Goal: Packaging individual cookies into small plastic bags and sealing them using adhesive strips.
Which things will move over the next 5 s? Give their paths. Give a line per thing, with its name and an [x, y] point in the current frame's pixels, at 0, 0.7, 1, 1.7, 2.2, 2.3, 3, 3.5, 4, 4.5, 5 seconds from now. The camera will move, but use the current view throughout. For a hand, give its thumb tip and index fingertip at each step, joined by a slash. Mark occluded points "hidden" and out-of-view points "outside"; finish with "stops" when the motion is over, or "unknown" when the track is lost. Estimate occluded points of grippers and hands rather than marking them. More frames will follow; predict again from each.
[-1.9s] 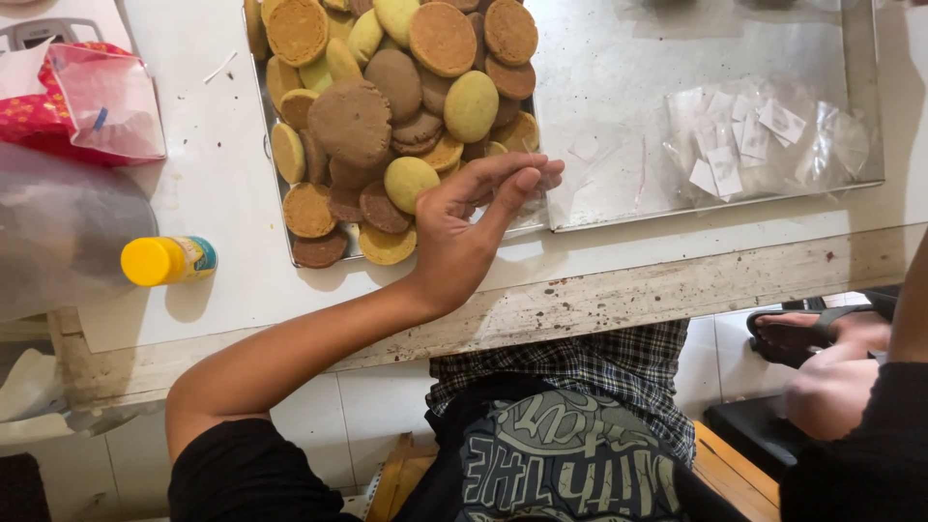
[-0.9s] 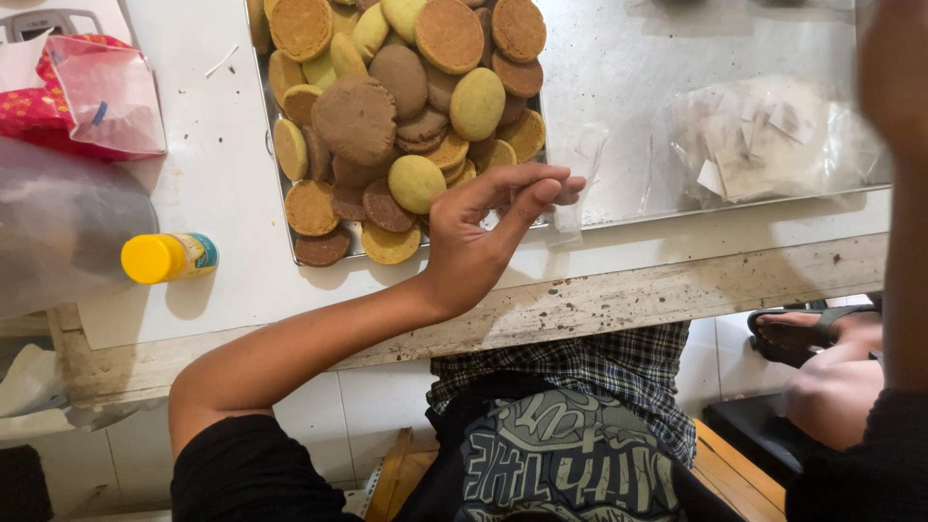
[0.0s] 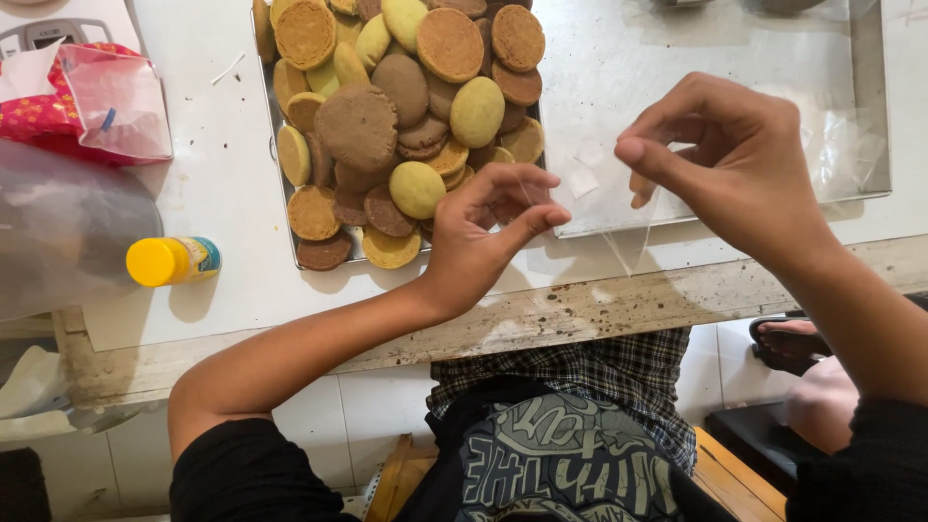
small clear plastic bag: [597, 206] [601, 192] [596, 225] [603, 256] [614, 262] [617, 265] [613, 266] [615, 266] [598, 256] [579, 232] [561, 223]
round yellow-green cookie: [477, 112] [477, 112] [477, 112] [477, 112] [477, 112] [472, 112] [666, 73] [623, 193] [584, 203] [570, 214] [550, 230]
left hand: [559, 214]/[551, 184] [546, 204]/[548, 155] [557, 209]/[561, 186] [566, 224]/[568, 191] [573, 238]/[572, 214] [574, 242]/[572, 221] [574, 235]/[570, 221] [573, 234]/[573, 225] [565, 230]/[568, 198] [553, 219]/[553, 183] [523, 203]/[527, 190]
right hand: [619, 153]/[632, 148] [642, 142]/[633, 146] [613, 166]/[617, 143] [716, 50]/[722, 48] [473, 151]/[500, 75] [465, 154]/[499, 75] [660, 113]/[696, 56] [631, 219]/[633, 174] [596, 229]/[603, 186] [589, 247]/[580, 192] [584, 218]/[605, 126]

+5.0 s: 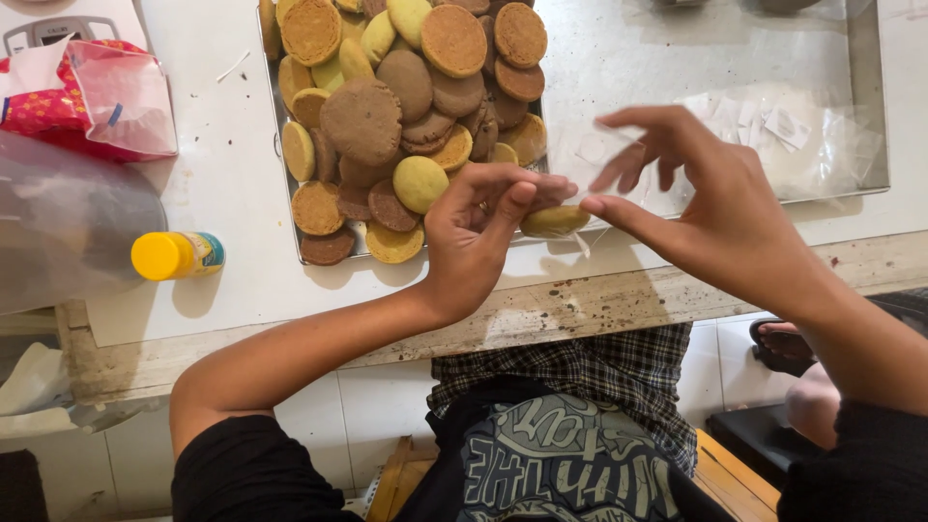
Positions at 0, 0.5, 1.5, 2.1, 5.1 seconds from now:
small clear plastic bag: [566, 215] [563, 193] [574, 162] [577, 148] [578, 174]
round yellow-green cookie: [555, 219] [576, 210] [578, 172] [580, 165] [565, 198]
left hand: [528, 195]/[531, 182] [583, 232]/[535, 145] [569, 206]/[552, 120] [554, 194]/[554, 141] [574, 224]/[557, 178]
right hand: [588, 211]/[608, 119] [625, 158]/[666, 91] [621, 166]/[631, 146] [612, 186]/[619, 149] [698, 18]/[749, 101]

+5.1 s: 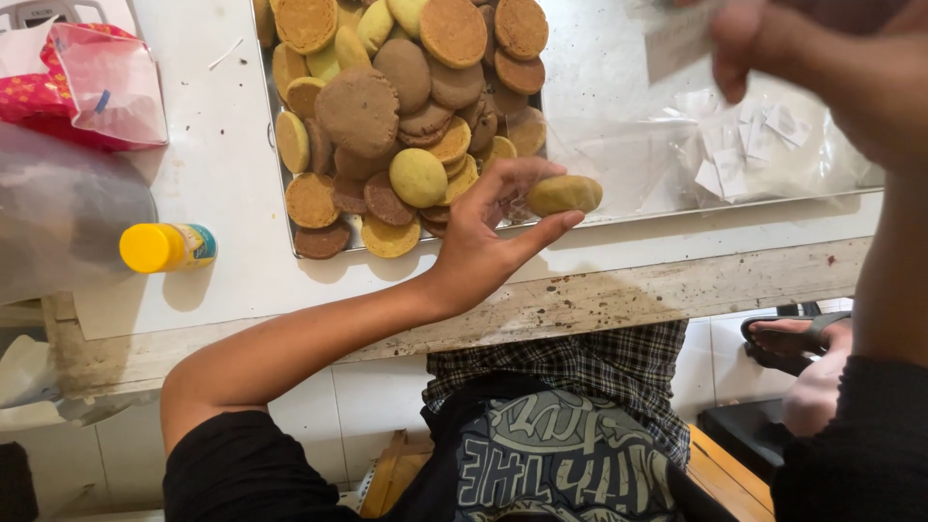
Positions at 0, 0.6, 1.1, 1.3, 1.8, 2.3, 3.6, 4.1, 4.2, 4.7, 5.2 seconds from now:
small white printed label: [682, 39] [627, 163] [604, 129] [610, 135] [592, 141] [615, 158] [575, 181] [576, 193] [576, 195] [577, 199] [579, 202]
left hand: [572, 222]/[556, 175] [572, 218]/[558, 172] [574, 222]/[561, 173] [574, 219]/[559, 172] [574, 220]/[563, 173] [571, 215]/[563, 172] [570, 214]/[565, 155] [565, 209]/[566, 153] [564, 207]/[567, 154] stops
right hand: [703, 13]/[752, 98] [663, 165]/[649, 134] [634, 91]/[636, 104] [649, 85]/[631, 117] [614, 121]/[613, 123] [648, 152]/[637, 141] [608, 217]/[585, 151] [605, 218]/[588, 175] [605, 217]/[587, 166] [600, 218]/[601, 182] [594, 233]/[557, 190]

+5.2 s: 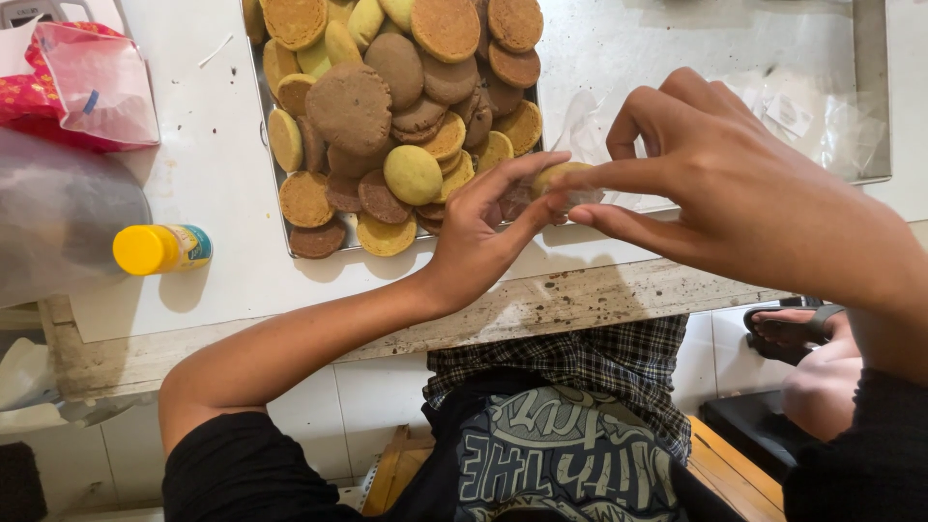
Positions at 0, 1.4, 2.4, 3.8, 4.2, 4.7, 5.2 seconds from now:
small clear plastic bag: [574, 157] [585, 187] [594, 178] [575, 159] [587, 155] stops
round yellow-green cookie: [563, 181] [571, 203] [579, 181] [565, 175] [563, 160] stops
small white printed label: [574, 199] [574, 210] [581, 192] [571, 183] [561, 169] stops
left hand: [561, 204]/[565, 156] [540, 176]/[549, 150] [548, 187]/[562, 166] [550, 181]/[533, 130] [564, 192]/[537, 117] stops
right hand: [590, 230]/[552, 186] [633, 170]/[635, 162] [632, 162]/[639, 158] [623, 167]/[633, 119] [638, 158]/[638, 116] [677, 142]/[665, 94] [624, 158]/[638, 114]

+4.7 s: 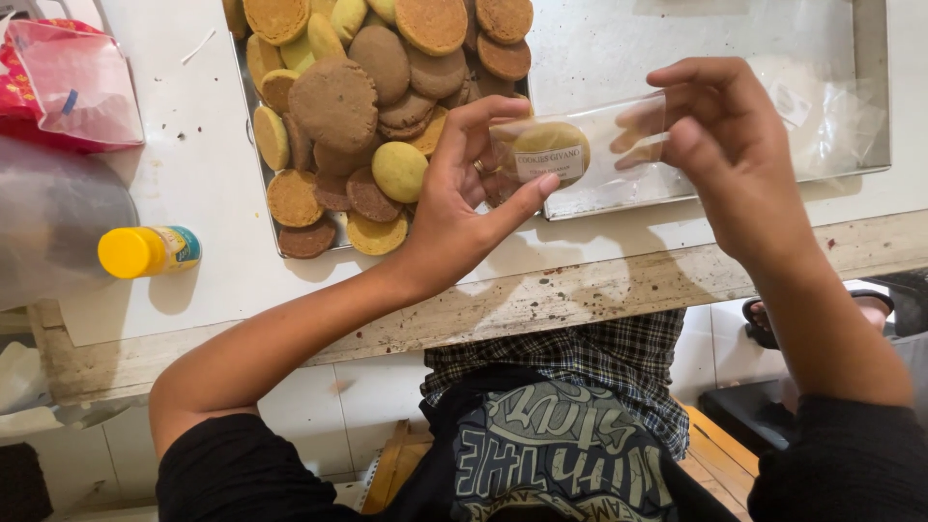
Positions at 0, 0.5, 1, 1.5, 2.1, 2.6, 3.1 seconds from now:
left hand: [551, 184]/[523, 113] [552, 187]/[521, 113] [537, 170]/[519, 113] [531, 164]/[515, 112] [523, 163]/[515, 107] [517, 154]/[506, 104] [508, 152]/[494, 100]
right hand: [671, 133]/[659, 84] [617, 150]/[631, 105] [627, 150]/[642, 104] [626, 159]/[647, 96] [695, 118]/[852, 37] [855, 303]/[845, 251] [884, 136]/[903, 220]

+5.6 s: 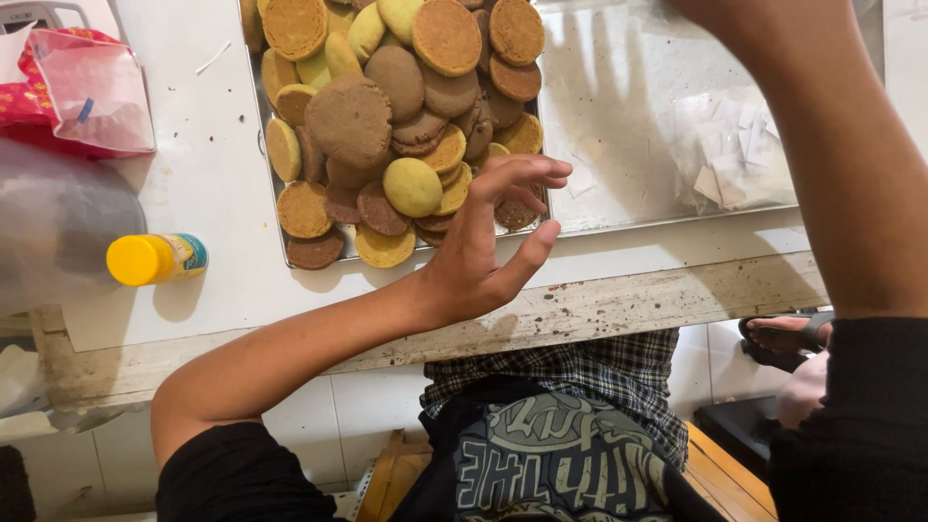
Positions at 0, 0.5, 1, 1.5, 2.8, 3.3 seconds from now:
small clear plastic bag: hidden hidden hidden hidden [795, 117] [821, 91]
left hand: [554, 226]/[545, 171] [543, 227]/[535, 175] [542, 224]/[533, 176] [535, 251]/[535, 235] [544, 249]/[546, 235] [545, 248]/[549, 235]
right hand: [713, 76]/[754, 24] [506, 458]/[555, 399] [583, 326]/[626, 346] [616, 96]/[617, 50] [820, 123]/[844, 102] [861, 108]/[844, 74]

